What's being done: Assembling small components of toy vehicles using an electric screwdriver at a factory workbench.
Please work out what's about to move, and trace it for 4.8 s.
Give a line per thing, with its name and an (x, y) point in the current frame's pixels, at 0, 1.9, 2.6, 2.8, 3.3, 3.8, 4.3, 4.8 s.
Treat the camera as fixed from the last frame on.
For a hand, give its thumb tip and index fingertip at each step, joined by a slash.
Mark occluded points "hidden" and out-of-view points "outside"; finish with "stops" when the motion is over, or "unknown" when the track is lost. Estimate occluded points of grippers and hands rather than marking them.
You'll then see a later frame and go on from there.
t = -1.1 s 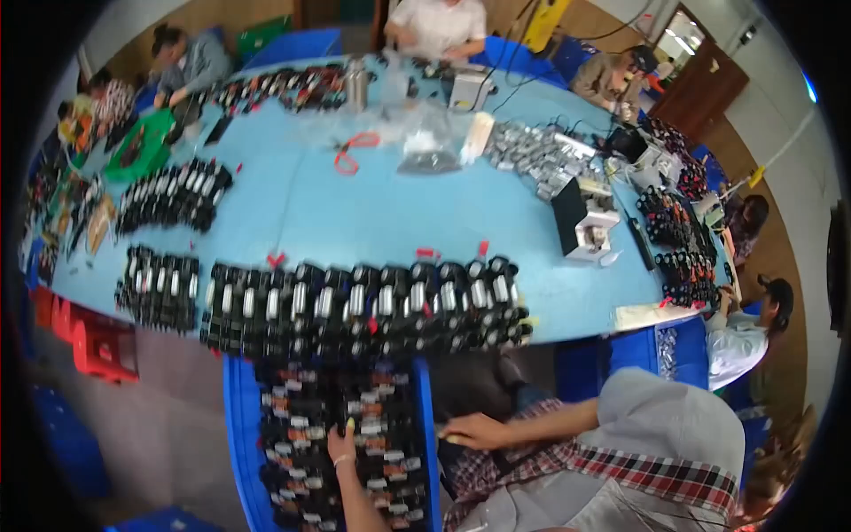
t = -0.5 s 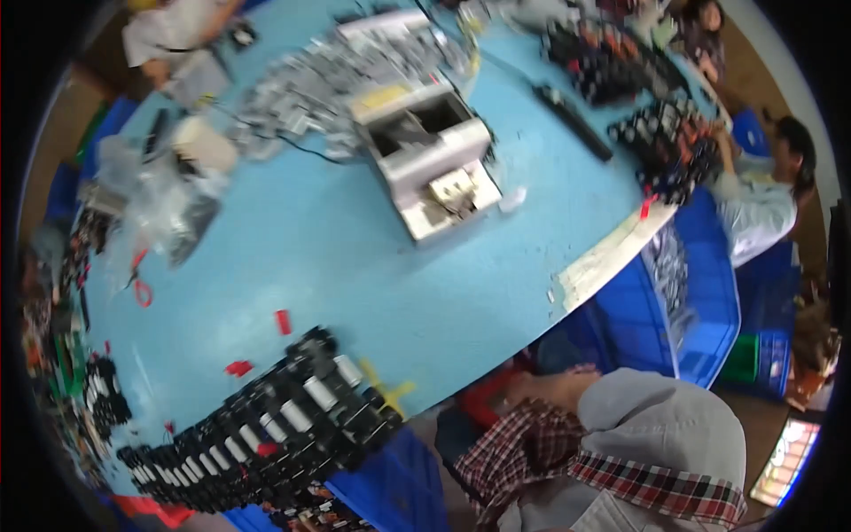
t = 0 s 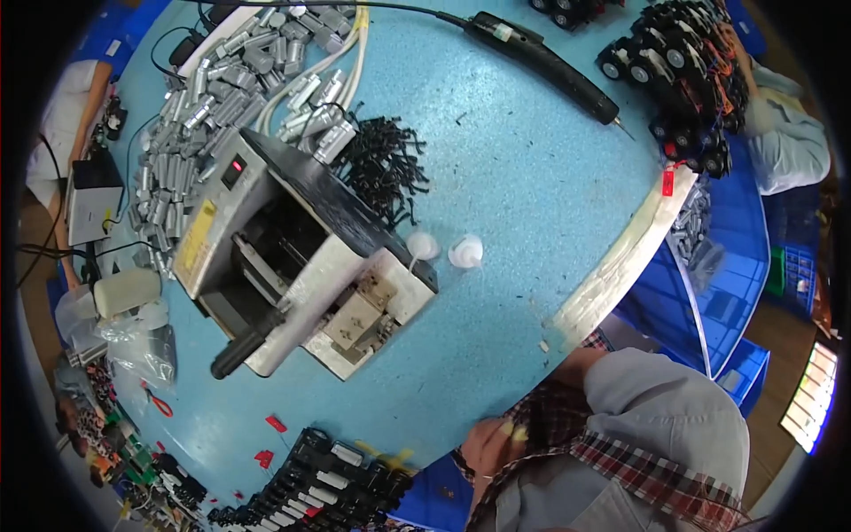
black electric screwdriver: (545, 66) (545, 66) (505, 62) (476, 92) (516, 82) (627, 97) (291, 292) (475, 427)
black toy truck chassis: (652, 90) (652, 90) (652, 90) (652, 90) (699, 107) (418, 482) (547, 379) (557, 383)

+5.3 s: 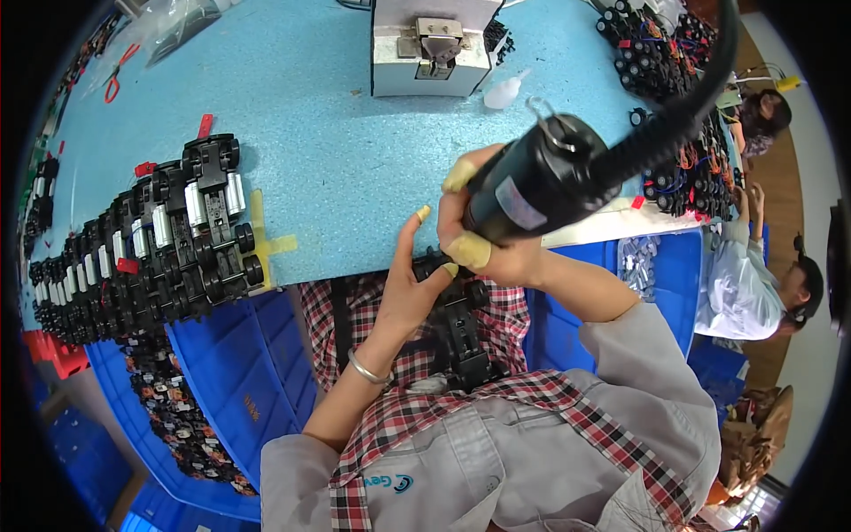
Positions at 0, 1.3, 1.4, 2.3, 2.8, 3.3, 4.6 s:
black electric screwdriver: (525, 186) (512, 108) (497, 134) (308, 230) (617, 143) (582, 128) (565, 136)
black toy truck chassis: (455, 323) (458, 312) (459, 316) (423, 325) (82, 121) (91, 157) (96, 156)
black toy truck chassis: (655, 158) (655, 158) (655, 158) (655, 158) (655, 158) (655, 158) (683, 35)
left hand: (451, 273)/(428, 220) (453, 264)/(424, 213) (452, 266)/(423, 215) (402, 260)/(401, 235) unknown
right hand: (443, 245)/(458, 174) (441, 144)/(440, 85) (421, 201)/(422, 132) (367, 270)/(367, 202) (638, 130)/(618, 102) (590, 119)/(576, 109) (574, 123)/(549, 107)

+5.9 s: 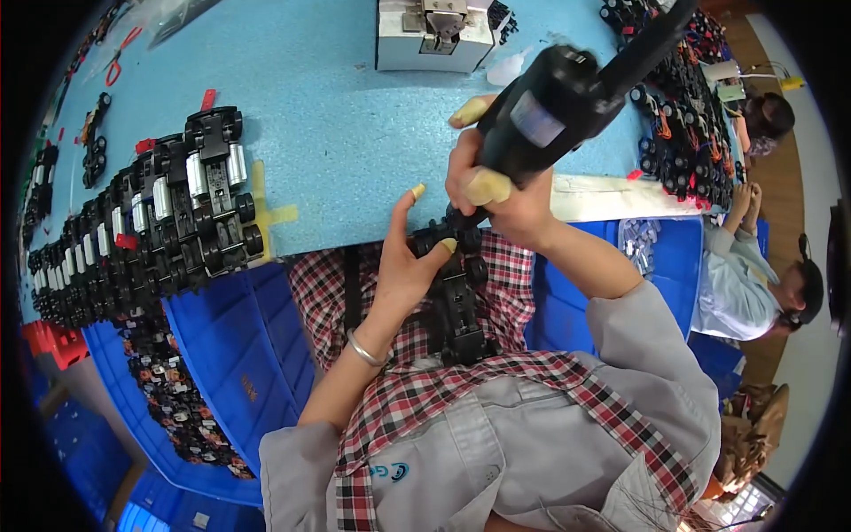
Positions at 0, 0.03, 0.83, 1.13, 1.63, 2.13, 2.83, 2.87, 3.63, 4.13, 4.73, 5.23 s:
black electric screwdriver: (525, 133) (531, 134) (543, 170) (544, 196) (547, 190) outside (502, 114) (500, 114) (487, 136) (593, 128) (562, 113) (544, 104)
black toy truck chassis: (455, 293) (455, 293) (455, 295) (456, 294) (457, 289) (451, 289) (456, 290) (456, 291) (451, 276) (138, 51) hidden hidden
left hand: (450, 250)/(422, 198) (450, 250)/(422, 198) (451, 247)/(418, 197) (450, 248)/(417, 197) (452, 244)/(420, 194) (449, 246)/(420, 200) (450, 242)/(421, 193) (450, 243)/(420, 193) (445, 234)/(428, 199) (115, 123)/(112, 89) (653, 176)/(673, 166) (650, 131)/(667, 126)
right hand: (462, 178)/(465, 109) (458, 183)/(464, 114) (447, 219)/(460, 146) (440, 233)/(461, 172) (452, 234)/(462, 167) outside (423, 182)/(428, 110) (418, 190)/(424, 117) (441, 202)/(428, 131) (610, 111)/(596, 98) (567, 90)/(551, 97) (551, 78)/(533, 82)

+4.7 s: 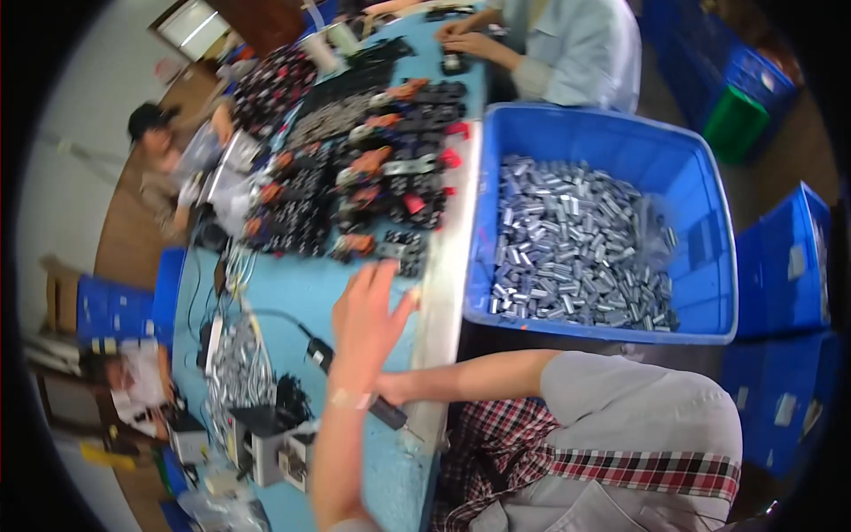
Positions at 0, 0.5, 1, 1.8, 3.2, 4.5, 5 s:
black electric screwdriver: (356, 383) (354, 383) (277, 401) (273, 489) (238, 465) (356, 517) (365, 334)
black toy truck chassis: (379, 249) (360, 266) outside (467, 502) (465, 503) (469, 502) outside
left hand: (402, 310)/(386, 280) (358, 297)/(346, 280) outside (438, 492)/(408, 483) (440, 491)/(411, 483) (435, 487)/(411, 482) outside
right hand: (335, 385)/(344, 394) (329, 385)/(335, 396) (270, 411)/(269, 411) (271, 501)/(273, 498) (235, 475)/(229, 467) outside/(354, 528) (340, 311)/(332, 325)

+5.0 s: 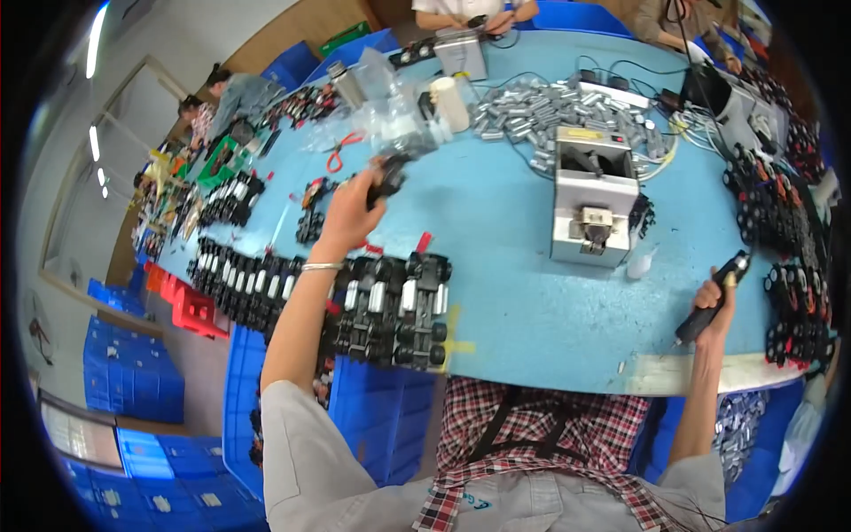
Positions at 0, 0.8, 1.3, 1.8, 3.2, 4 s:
black electric screwdriver: (711, 299) (680, 254) (682, 261) (683, 288) (608, 304) (616, 320)
black toy truck chassis: (388, 177) (374, 201) (368, 213) stops
black toy truck chassis: (780, 305) (780, 305) (785, 308) (810, 201) (555, 433) (555, 429)
left hand: (379, 207)/(379, 187) (777, 350)/(798, 359) (790, 341)/(799, 344) (821, 197)/(827, 196) (561, 395)/(559, 362) (560, 395)/(557, 360)
right hand: (731, 276)/(716, 265) (675, 258)/(664, 259) (675, 260)/(663, 259) (686, 263)/(672, 266) (580, 313)/(575, 277) (579, 341)/(583, 314)

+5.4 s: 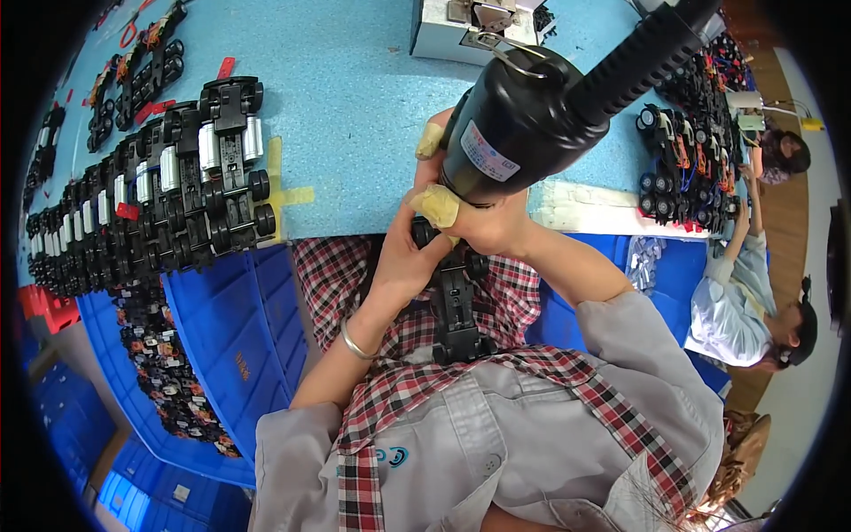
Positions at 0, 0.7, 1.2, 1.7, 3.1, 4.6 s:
black electric screwdriver: (505, 133) (625, 107) (578, 86) (578, 81) outside (544, 130)
black toy truck chassis: (453, 293) outside hidden hidden (191, 34) (191, 34)
black toy truck chassis: (656, 166) (656, 166) (656, 166) (630, 151) (349, 269) (462, 295)
left hand: (451, 239)/(435, 190) (179, 1)/outside (390, 9)/outside (651, 212)/(662, 219) (300, 209)/(294, 185) (462, 233)/(436, 179)
right hand: (414, 199)/(426, 139) (648, 91)/(627, 72) (586, 65)/(568, 63) (574, 65)/(559, 72) outside (458, 186)/(472, 127)

